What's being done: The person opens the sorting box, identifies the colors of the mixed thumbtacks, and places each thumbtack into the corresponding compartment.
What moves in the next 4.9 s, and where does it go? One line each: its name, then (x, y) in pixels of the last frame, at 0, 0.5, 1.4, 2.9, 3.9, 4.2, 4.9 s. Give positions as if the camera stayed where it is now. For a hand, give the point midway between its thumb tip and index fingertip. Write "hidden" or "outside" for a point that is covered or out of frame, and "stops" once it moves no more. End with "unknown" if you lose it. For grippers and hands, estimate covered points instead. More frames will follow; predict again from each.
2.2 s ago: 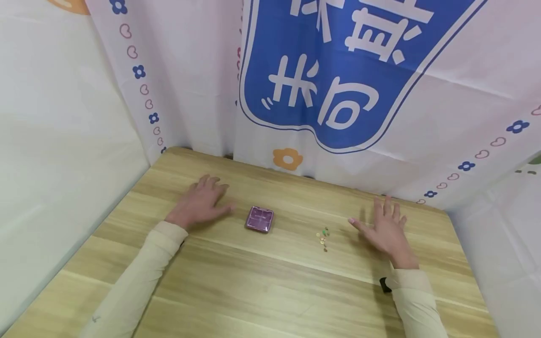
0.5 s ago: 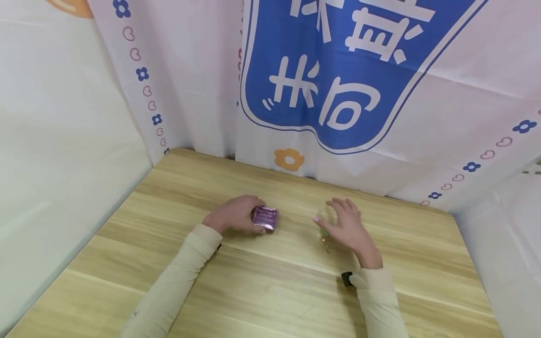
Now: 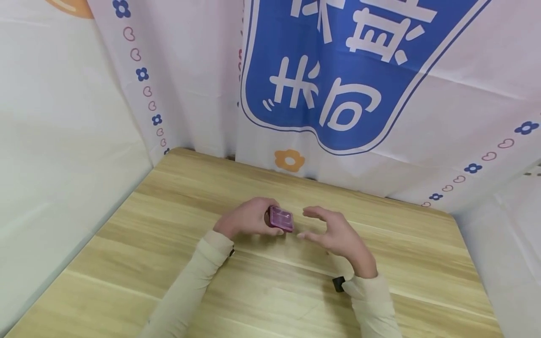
purple sorting box with clear lid: (281, 220) (290, 222) (292, 221) (303, 236) (286, 226) stops
left hand: (273, 222) (284, 225) (288, 224) (296, 238) (274, 229) stops
right hand: (293, 222) (289, 221) (288, 223) (306, 213) (282, 233) (284, 231) (285, 228)

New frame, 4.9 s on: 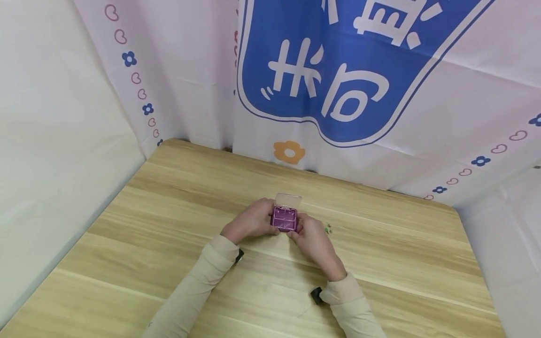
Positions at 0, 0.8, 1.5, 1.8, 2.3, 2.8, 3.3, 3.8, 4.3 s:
green thumbtack: (329, 225) (329, 225) (329, 225) (327, 225) (327, 226) (330, 225) (333, 223) (336, 216) (334, 214)
left hand: (271, 224) (271, 213) stops
right hand: (285, 224) (294, 220) (326, 214) (321, 221) (320, 224) (323, 223) (328, 220) (329, 216) (326, 214)

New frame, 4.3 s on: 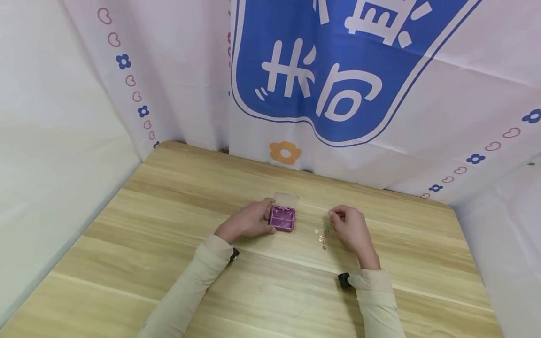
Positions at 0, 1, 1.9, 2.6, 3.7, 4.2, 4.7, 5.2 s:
green thumbtack: (330, 213) (303, 213) (277, 210) (280, 214) stops
right hand: (322, 214) (293, 214) (271, 210) (273, 210) (302, 209) (325, 224) stops

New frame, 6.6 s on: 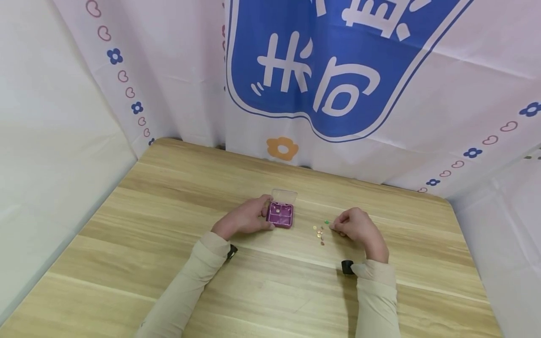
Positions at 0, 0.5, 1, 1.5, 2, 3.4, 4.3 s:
green thumbtack: (330, 228) (330, 228) (330, 228) (330, 228) (331, 228) (317, 211) (279, 210)
right hand: (325, 227) (325, 229) (325, 228) (324, 228) (326, 227) (309, 212) (273, 211)

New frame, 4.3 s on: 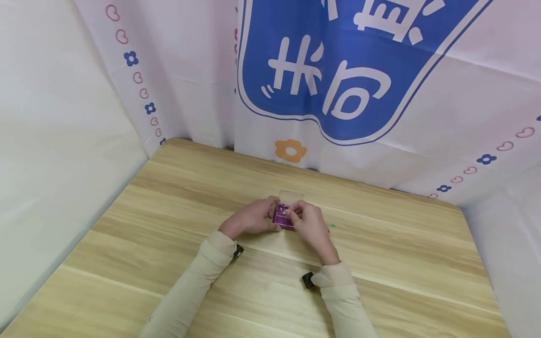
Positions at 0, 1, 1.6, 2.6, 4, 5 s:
green thumbtack: (333, 225) (333, 225) (333, 225) (331, 226) (334, 214) (295, 210)
right hand: (280, 212) (282, 210) (318, 206) (325, 226) (324, 215) (288, 213)

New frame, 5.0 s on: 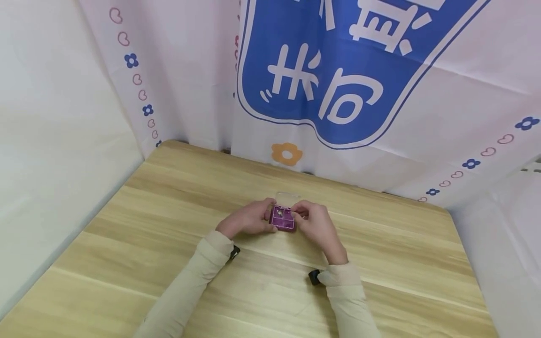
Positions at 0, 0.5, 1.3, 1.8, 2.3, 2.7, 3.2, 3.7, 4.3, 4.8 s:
green thumbtack: (292, 211) (281, 215) stops
orange-gold thumbtack: (323, 233) (323, 233) (323, 233) (323, 233) (326, 229) (329, 224) (329, 218) (323, 213) (310, 211) (293, 212)
right hand: (285, 213) (273, 215) (280, 215) (320, 215) (319, 223) (322, 222) (322, 220) (316, 214) (302, 213) (286, 213)

